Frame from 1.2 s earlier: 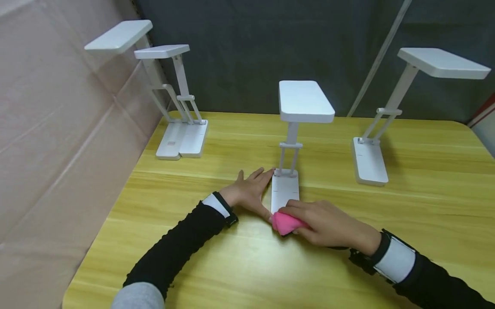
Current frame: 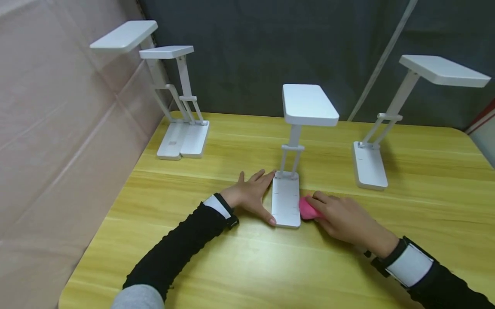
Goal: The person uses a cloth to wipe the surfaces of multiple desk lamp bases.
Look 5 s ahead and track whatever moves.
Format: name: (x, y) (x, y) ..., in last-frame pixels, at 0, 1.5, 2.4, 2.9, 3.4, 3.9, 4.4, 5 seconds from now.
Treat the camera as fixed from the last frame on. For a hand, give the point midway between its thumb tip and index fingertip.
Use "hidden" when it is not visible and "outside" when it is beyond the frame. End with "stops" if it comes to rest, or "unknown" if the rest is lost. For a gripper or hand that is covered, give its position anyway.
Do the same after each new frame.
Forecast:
pink cloth: (308, 209) (305, 201) (266, 239) (294, 240) (282, 248) (283, 239) (310, 206) (294, 205)
right hand: (313, 209) (312, 203) (271, 239) (300, 241) (292, 248) (293, 243) (317, 211) (297, 206)

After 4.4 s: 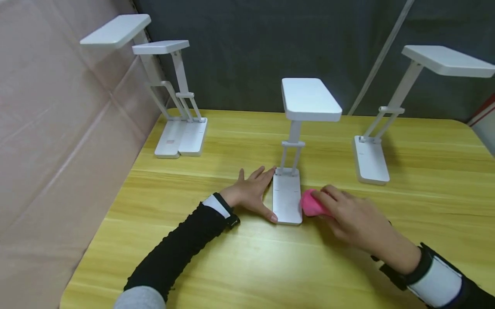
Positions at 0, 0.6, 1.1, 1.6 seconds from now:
pink cloth: (312, 203) (295, 202) (293, 204) (278, 193)
right hand: (319, 208) (298, 203) (295, 206) (283, 194)

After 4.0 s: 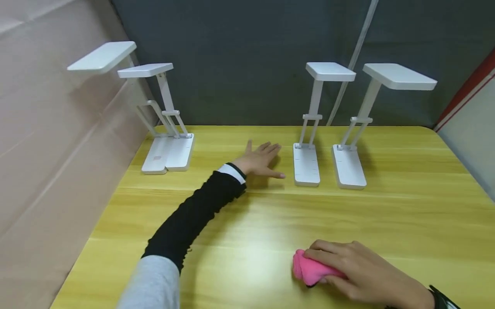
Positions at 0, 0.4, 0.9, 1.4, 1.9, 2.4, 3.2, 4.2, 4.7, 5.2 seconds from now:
pink cloth: (311, 269) (297, 262) (294, 261) (293, 263) (294, 260) (295, 258) (277, 205) (262, 198) (262, 226) (276, 236)
white folding desk lamp: (170, 109) (170, 109) (173, 109) (200, 125) (242, 150) (277, 164) stops
left hand: (280, 160) (178, 152) (179, 154) (203, 172) (242, 202) (270, 221) (269, 211) (265, 212) stops
right hand: (313, 271) (300, 263) (297, 264) (295, 264) (297, 261) (298, 258) (283, 207) (268, 199) (268, 226) (277, 236)

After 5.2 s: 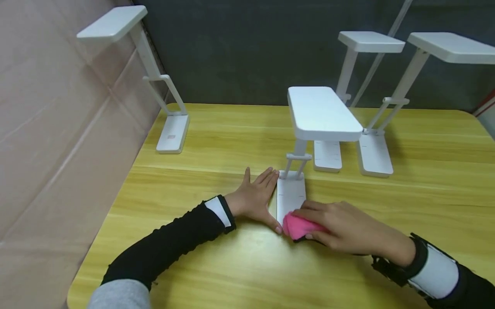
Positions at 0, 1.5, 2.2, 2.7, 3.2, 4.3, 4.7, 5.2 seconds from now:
pink cloth: (299, 227) (297, 187) (305, 235) (322, 178) (312, 188) (311, 183) (316, 213) (315, 254)
right hand: (300, 226) (304, 187) (305, 239) (328, 179) (318, 191) (318, 186) (320, 214) (315, 252)

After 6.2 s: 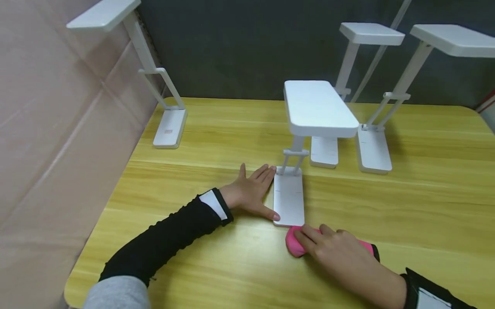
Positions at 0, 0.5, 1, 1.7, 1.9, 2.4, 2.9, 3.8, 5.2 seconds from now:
pink cloth: (296, 242) (284, 248) (294, 242) (295, 183) (294, 191) (302, 240) (277, 182) (296, 205) (325, 227)
right hand: (309, 241) (296, 245) (305, 242) (302, 187) (300, 192) (304, 235) (284, 183) (301, 208) (330, 227)

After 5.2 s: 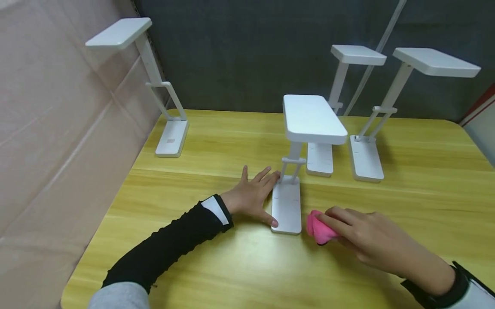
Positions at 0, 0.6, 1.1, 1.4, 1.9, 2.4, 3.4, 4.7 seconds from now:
pink cloth: (321, 228) (333, 227) (343, 232) (347, 234) (347, 237) (348, 236) (339, 236) (338, 240)
white folding desk lamp: (295, 154) (291, 139) (288, 118) (289, 108) (291, 104) stops
white desk lamp with long head: (157, 82) (157, 82) (157, 82) (157, 82) (157, 82) (157, 82) (159, 86) (207, 123)
left hand: (282, 199) (280, 183) (280, 160) (281, 149) (282, 144) (221, 134) (172, 143) (215, 189)
right hand: (326, 228) (341, 228) (349, 233) (354, 237) (354, 239) (354, 238) (346, 238) (343, 241)

